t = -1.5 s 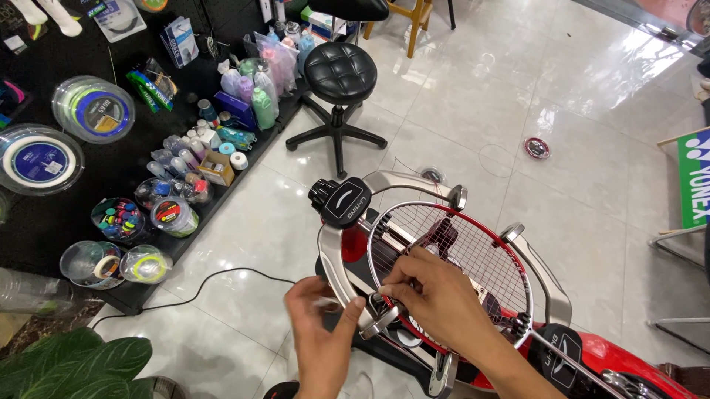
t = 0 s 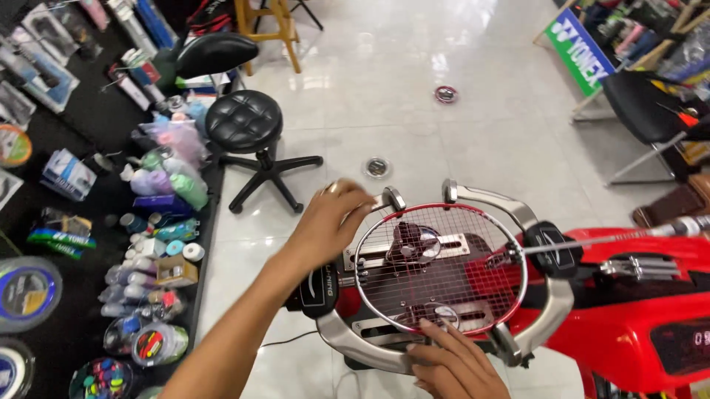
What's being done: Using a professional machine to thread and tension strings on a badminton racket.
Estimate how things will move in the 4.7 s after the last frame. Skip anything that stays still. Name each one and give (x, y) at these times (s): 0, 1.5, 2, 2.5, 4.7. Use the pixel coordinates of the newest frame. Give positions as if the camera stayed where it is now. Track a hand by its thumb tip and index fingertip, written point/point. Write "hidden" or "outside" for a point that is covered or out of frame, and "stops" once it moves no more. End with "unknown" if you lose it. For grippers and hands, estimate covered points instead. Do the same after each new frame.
red and white badminton racket: (439, 269) (457, 283) (462, 282) (448, 256) (442, 272)
silver racket mounting turntable: (435, 279) (442, 294) (450, 286) (437, 265) (420, 282)
thin red racket string: hidden hidden outside outside (581, 269)
left hand: (366, 209)/(371, 203) outside unknown
right hand: (416, 378)/(422, 369) (531, 339)/(522, 340) outside outside (686, 271)/(693, 280)

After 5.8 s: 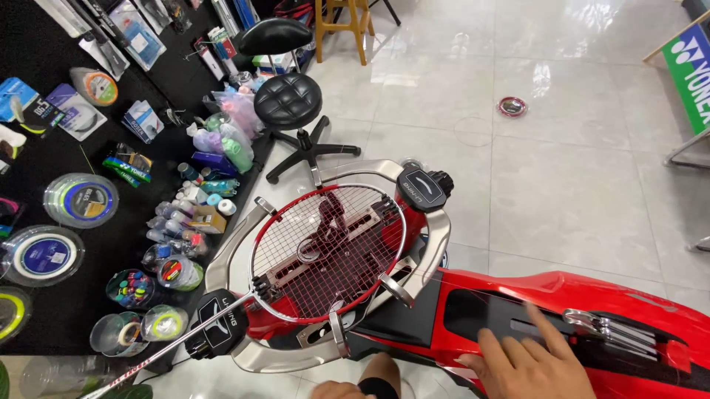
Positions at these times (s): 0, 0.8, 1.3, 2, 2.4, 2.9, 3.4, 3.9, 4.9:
red and white badminton racket: (328, 253) (328, 253) (328, 253) (328, 253) (328, 253) (328, 253) (328, 253) (309, 253) (353, 297)
silver racket mounting turntable: (328, 266) (328, 266) (328, 266) (328, 266) (328, 266) (328, 266) (328, 266) (308, 259) (342, 295)
thin red racket string: (477, 293) (477, 293) (477, 293) (477, 293) (477, 293) (477, 293) (477, 293) (471, 317) (525, 326)
dark swivel string clamp: (344, 269) (373, 283) (371, 275) (378, 272) (378, 273) (376, 277) (371, 276) (368, 279) (360, 284)
left hand: (374, 396)/(366, 387) (363, 299)/(367, 302) (359, 299)/(369, 304) (368, 294)/(374, 291) (371, 290)/(376, 281) (346, 305)/(355, 305) (363, 303)/(357, 290) (370, 315)/(341, 281) (331, 353)/(308, 324)
right hand: (465, 358)/(493, 349) (376, 309)/(387, 288) (373, 302)/(379, 279) (382, 295)/(385, 279) (388, 294)/(389, 278) (385, 291)/(384, 274) (384, 294)/(385, 272) (445, 358)/(448, 332) (655, 380)/(697, 358)

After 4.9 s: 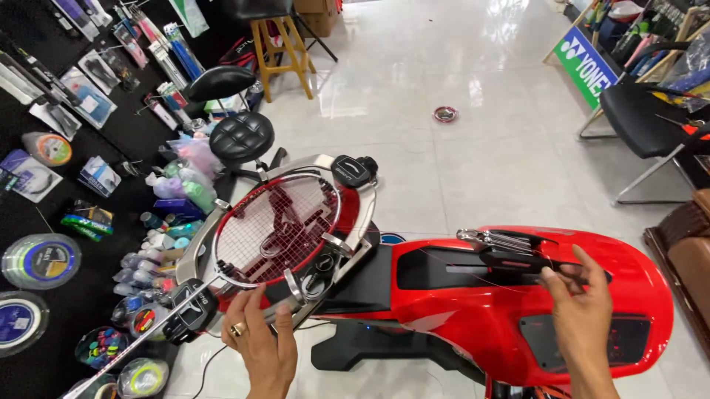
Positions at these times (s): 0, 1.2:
thin red racket string: (444, 255) (429, 258)
left hand: (285, 307)/(261, 288) (214, 256)/(215, 241)
right hand: (547, 273)/(572, 249) (477, 285)/(464, 280)

